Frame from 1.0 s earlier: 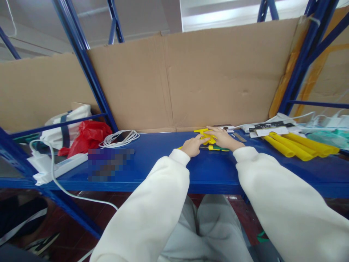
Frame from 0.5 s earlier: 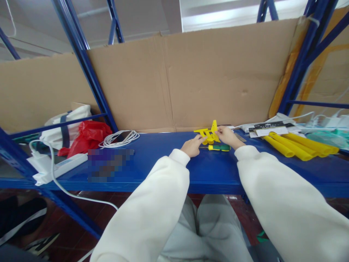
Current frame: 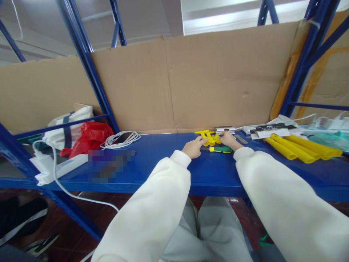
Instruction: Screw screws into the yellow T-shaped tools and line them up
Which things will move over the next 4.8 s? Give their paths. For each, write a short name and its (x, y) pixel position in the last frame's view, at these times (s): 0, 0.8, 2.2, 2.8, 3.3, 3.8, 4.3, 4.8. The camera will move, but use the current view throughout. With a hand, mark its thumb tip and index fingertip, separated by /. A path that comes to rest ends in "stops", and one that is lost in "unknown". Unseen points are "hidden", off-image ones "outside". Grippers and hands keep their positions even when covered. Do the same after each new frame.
yellow T-shaped scraper handle: (204, 138) (204, 137) (203, 134) (197, 134) (198, 138) stops
left hand: (197, 148)/(209, 140) (197, 146)/(205, 131) (209, 144)/(208, 133) (200, 143)/(200, 135) (198, 144)/(200, 138) (194, 145)/(200, 145) stops
right hand: (219, 138)/(217, 136) (205, 137)/(203, 135) (205, 133)/(200, 135) (212, 130)/(209, 131) (212, 131)/(209, 132) (211, 143)/(206, 143) stops

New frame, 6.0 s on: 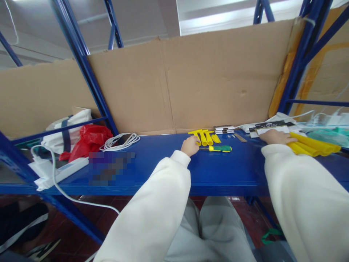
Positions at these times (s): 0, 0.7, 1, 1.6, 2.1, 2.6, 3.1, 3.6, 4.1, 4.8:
yellow T-shaped scraper: (296, 149) (281, 112) (251, 101) (201, 122) (198, 126) (203, 129) (200, 129) (201, 140) (196, 135) (189, 138)
black and white cardboard sleeve: (266, 131) (278, 94) (253, 92) (198, 114) (202, 116) (198, 118) (200, 122) (190, 123) (190, 130) (227, 125)
left hand: (194, 145)/(201, 144) (194, 142)/(202, 138) (202, 133)/(198, 118) (194, 127)/(190, 119) (199, 127)/(194, 121) (191, 127)/(192, 123) (202, 131)/(204, 130) (190, 122)/(195, 126) (177, 124)/(182, 126) (183, 133)/(179, 129)
right hand: (259, 133)/(269, 133) (260, 116)/(267, 106) (240, 107)/(238, 102) (200, 127)/(195, 124) (200, 128)/(195, 128) (201, 130)/(198, 125) (199, 130)/(200, 118) (197, 128)/(199, 125) (197, 125)/(204, 130) (234, 122)/(238, 121)

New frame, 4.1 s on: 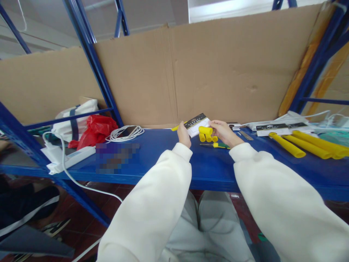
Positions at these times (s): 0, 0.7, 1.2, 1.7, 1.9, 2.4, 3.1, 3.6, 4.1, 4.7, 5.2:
yellow T-shaped scraper: (202, 130) (194, 133) (202, 138) (204, 140) (204, 140) (204, 140) (198, 146) (194, 146) (190, 145) stops
black and white cardboard sleeve: (197, 124) (234, 121) (231, 119) (228, 121) (227, 122) (228, 122) stops
green and yellow screwdriver: (220, 146) (220, 146) (220, 146) (220, 146) (220, 146) (220, 146) (220, 146) (220, 145) (216, 140) (219, 131) (219, 131)
left hand: (182, 118)/(187, 120) (187, 127)/(184, 123) (196, 132)/(189, 127) (198, 132)/(190, 128) (198, 132)/(190, 128) (199, 133)/(196, 127) (200, 134)/(196, 129) (195, 132)/(197, 131) (192, 131)/(195, 131) (193, 131)/(197, 133) (194, 130)/(197, 133)
right hand: (203, 121)/(210, 126) (241, 119)/(246, 118) (234, 114)/(237, 114) (235, 121)/(234, 119) (225, 126)/(223, 127) unknown

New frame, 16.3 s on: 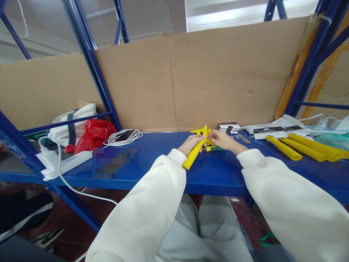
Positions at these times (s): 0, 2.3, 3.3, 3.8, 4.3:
yellow T-shaped scraper: (196, 149) (230, 138) (186, 147) stops
green and yellow screwdriver: (215, 148) (215, 148) (215, 148) (214, 148) (214, 135)
left hand: (207, 136)/(208, 139) (233, 131)/(235, 129) (191, 140)/(189, 133) stops
right hand: (208, 138)/(209, 138) (241, 134)/(238, 133) (232, 138)/(227, 136) (217, 151)/(217, 150) (218, 138)/(214, 135)

